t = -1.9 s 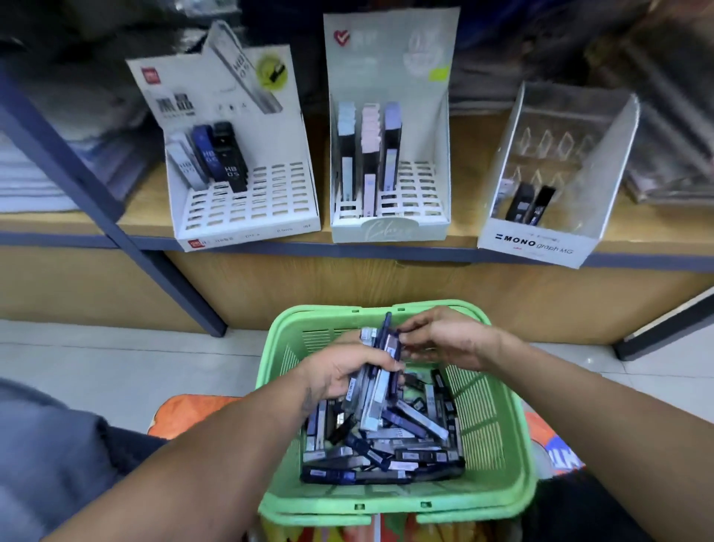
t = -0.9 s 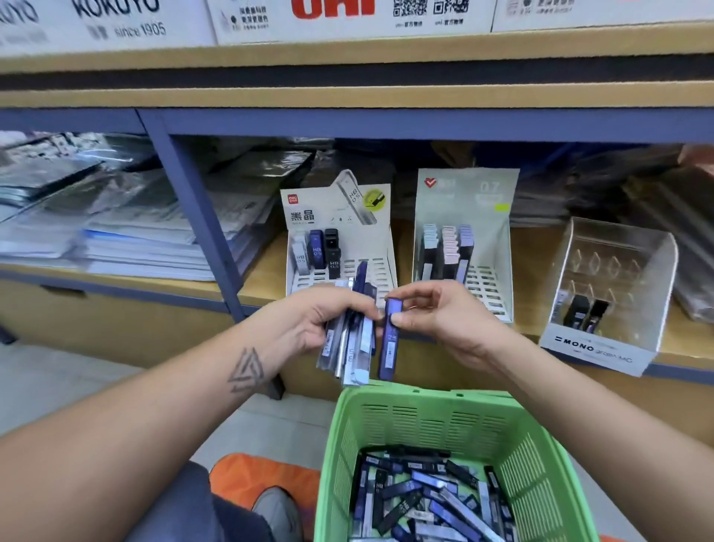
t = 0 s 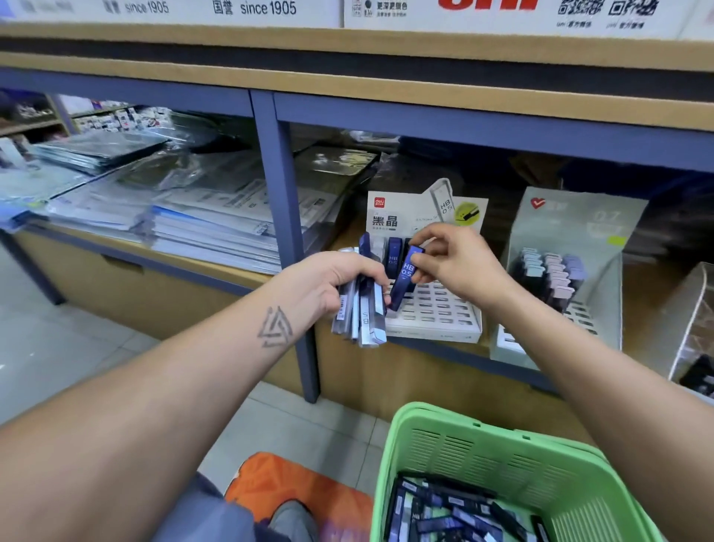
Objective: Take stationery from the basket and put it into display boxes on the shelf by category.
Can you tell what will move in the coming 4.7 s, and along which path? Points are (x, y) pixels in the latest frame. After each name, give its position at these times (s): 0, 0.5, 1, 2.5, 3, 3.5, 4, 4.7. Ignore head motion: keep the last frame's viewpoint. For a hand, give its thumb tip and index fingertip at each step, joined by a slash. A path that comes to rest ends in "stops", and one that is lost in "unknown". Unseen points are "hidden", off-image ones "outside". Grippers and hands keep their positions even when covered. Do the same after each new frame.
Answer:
bunch of pencil lead cases: (361, 302) (355, 310) (360, 312) (511, 261) (544, 269) (549, 274) (541, 281) (550, 294)
dark blue lead case: (404, 278) (390, 262) (390, 262) hidden hidden hidden hidden hidden
lilac-capped lead case: hidden hidden hidden (596, 225) (617, 288) (599, 296) (575, 298) hidden
left hand: (382, 293)/(386, 290) (376, 300)/(376, 297) (384, 299)/(386, 297) (533, 248)/(534, 241) (568, 255)/(573, 249) (573, 261)/(577, 255) (568, 266)/(577, 264) (575, 278)/(598, 274)
right hand: (414, 255)/(410, 246) (397, 245)/(393, 235) (400, 249)/(395, 248) (642, 228)/(645, 218) (633, 263)/(629, 255) (610, 280)/(623, 262) (590, 282)/(577, 274) (590, 283)/(582, 247)

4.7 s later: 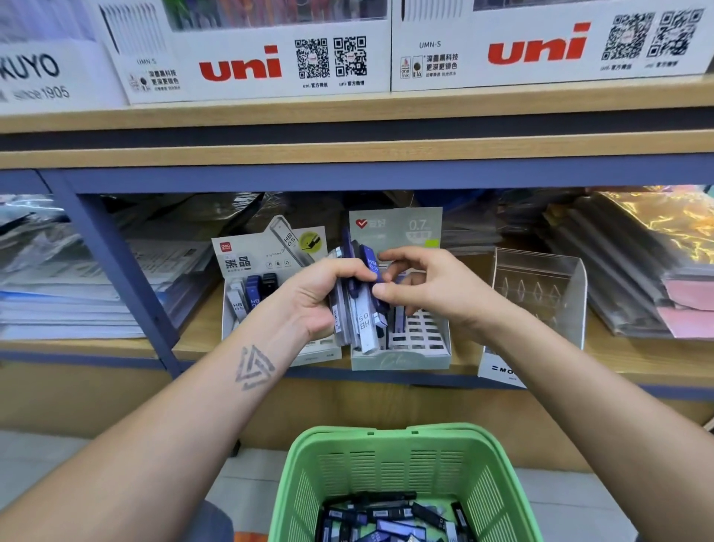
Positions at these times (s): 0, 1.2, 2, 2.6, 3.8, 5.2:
bunch of pencil lead cases: (356, 304) (191, 301) (190, 313) (207, 306) (348, 287) (359, 297)
dark blue lead case: (374, 274) (260, 297) (243, 305) (236, 300) hidden hidden
lilac-capped lead case: hidden hidden hidden hidden (428, 265) (399, 316)
clear gray lead case: hidden hidden hidden hidden (360, 295) (372, 303)
left hand: (373, 286)/(387, 279) (203, 285)/(201, 286) (201, 296)/(202, 294) (216, 289)/(224, 281) (366, 268)/(364, 264) (377, 276)/(373, 272)
right hand: (375, 289)/(376, 258) (270, 275)/(267, 270) (244, 288)/(241, 282) (235, 274)/(241, 277) (424, 242)/(425, 231) (388, 271)/(397, 274)

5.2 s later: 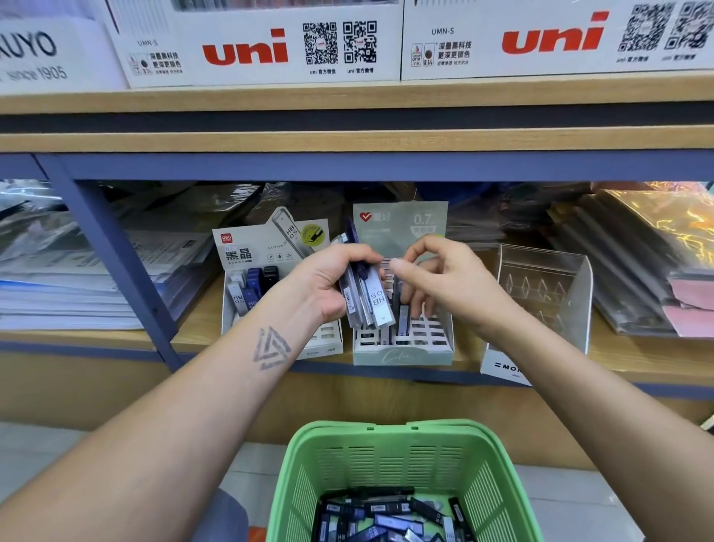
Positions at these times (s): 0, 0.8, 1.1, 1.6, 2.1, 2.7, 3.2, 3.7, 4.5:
bunch of pencil lead cases: (364, 291) (353, 287) (352, 283) (359, 288) (297, 281) (179, 307) (171, 313) (183, 317) (212, 312)
clear gray lead case: (377, 297) (399, 261) (403, 263) (385, 255) (356, 259) (234, 297) (227, 305) hidden hidden
dark blue lead case: hidden hidden hidden hidden hidden hidden (169, 285) (188, 281) (245, 282)
black lead case: hidden hidden hidden hidden hidden hidden (187, 319) (199, 325) (226, 314)
left hand: (382, 269)/(379, 265) (375, 262)/(369, 249) (373, 258)/(366, 244) (381, 261)/(376, 254) (310, 257)/(309, 251) (189, 280)/(184, 281) (185, 286)/(185, 287) (208, 282)/(209, 285) (239, 282)/(237, 276)
right hand: (394, 265)/(403, 268) (422, 265)/(421, 257) (416, 282)/(414, 266) (390, 271)/(400, 264) (374, 254)/(375, 237) (239, 278)/(237, 275) (224, 287)/(220, 288) (218, 265)/(215, 271) (249, 296)/(245, 265)

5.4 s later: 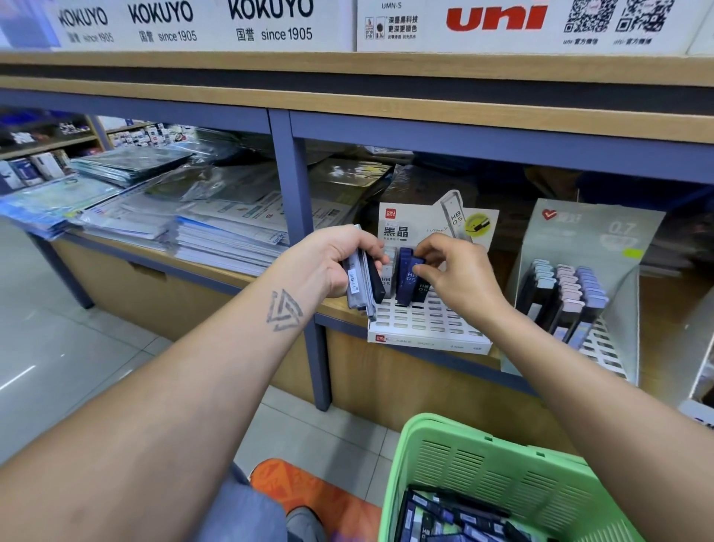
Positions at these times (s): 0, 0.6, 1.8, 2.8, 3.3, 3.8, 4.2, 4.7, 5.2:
bunch of pencil lead cases: (364, 279) (362, 278) (385, 275) (377, 279) (378, 278) (379, 279) (385, 280) (387, 274) (410, 269)
black lead case: (376, 279) (375, 279) (430, 256) (424, 286) (422, 287) (422, 287) (419, 286) hidden hidden
mint-capped lead case: hidden hidden (394, 281) (386, 285) (387, 285) (390, 286) (394, 286) (400, 276) (428, 270)
left hand: (380, 264)/(387, 252) (378, 263)/(387, 252) (397, 253)/(402, 247) (393, 257)/(397, 254) (394, 255)/(399, 252) (396, 256)/(401, 253) (401, 255)/(402, 247) (405, 245)/(408, 245) (431, 227)/(428, 240)
right hand: (416, 266)/(415, 255) (406, 277)/(407, 270) (443, 272)/(440, 265) (434, 274)/(432, 263) (443, 269)/(431, 258) (443, 278)/(426, 253) (431, 276)/(426, 263) (408, 276)/(409, 282) (430, 287)/(432, 278)

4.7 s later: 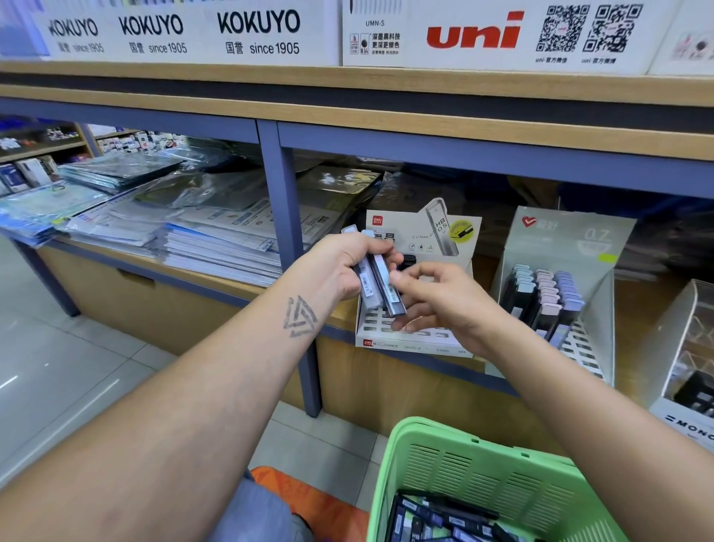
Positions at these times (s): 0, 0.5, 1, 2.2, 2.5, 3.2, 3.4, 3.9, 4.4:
bunch of pencil lead cases: (375, 279) (397, 275) (403, 275) (460, 302) (462, 304) stops
mint-capped lead case: (387, 282) (414, 275) (442, 259) (530, 312) (528, 318) (526, 324) stops
dark blue lead case: hidden hidden (410, 272) (468, 303) (470, 306) stops
left hand: (392, 251)/(394, 251) (417, 233)/(414, 246) (447, 250)/(435, 247) (506, 286)/(491, 280) (507, 288)/(493, 283) (507, 292)/(494, 287) stops
right hand: (394, 281)/(396, 287) (415, 292)/(417, 283) (441, 289)/(449, 259) (534, 282)/(530, 272) (531, 292)/(530, 286) (536, 286)/(530, 285) (534, 289)/(528, 290) (536, 285)/(526, 286) (540, 284)/(523, 281)

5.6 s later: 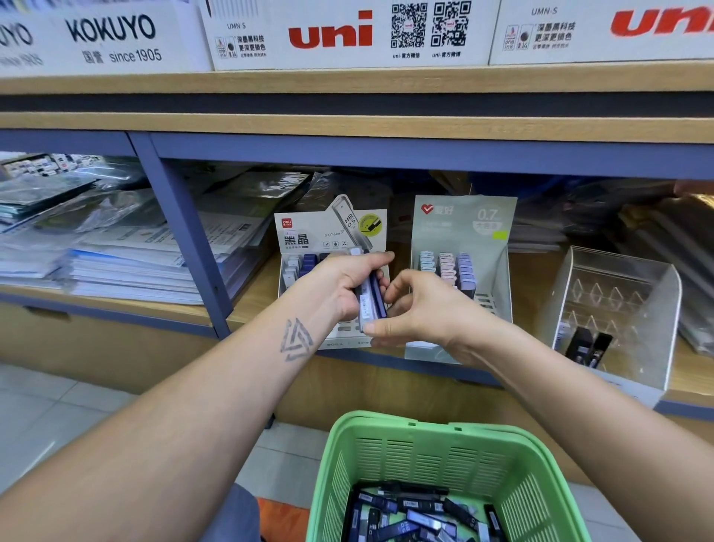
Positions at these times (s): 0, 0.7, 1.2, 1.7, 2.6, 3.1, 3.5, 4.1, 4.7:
bunch of pencil lead cases: (369, 293) (369, 264) (395, 278) (343, 280) (244, 264) (245, 271) (260, 271) (256, 277) (231, 265)
dark blue lead case: (378, 296) (377, 262) (410, 278) (382, 274) (300, 291) (296, 293) (294, 302) stops
clear gray lead case: hidden hidden hidden (350, 297) (288, 284) (255, 278) (274, 283) (302, 270) (282, 282)
left hand: (394, 262)/(383, 270) (397, 257)/(390, 255) (432, 286)/(430, 278) (376, 290)/(374, 279) (259, 266)/(268, 264) (266, 268)/(272, 271) (278, 277)/(291, 271) (285, 286)/(290, 288) (264, 253)/(245, 258)
right hand: (366, 333)/(389, 303) (380, 299)/(393, 297) (412, 257)/(414, 251) (398, 259)/(396, 241) (314, 270)/(311, 263) (311, 278)/(304, 276) (292, 249)/(291, 249) (319, 249)/(320, 242) (286, 262)/(281, 254)

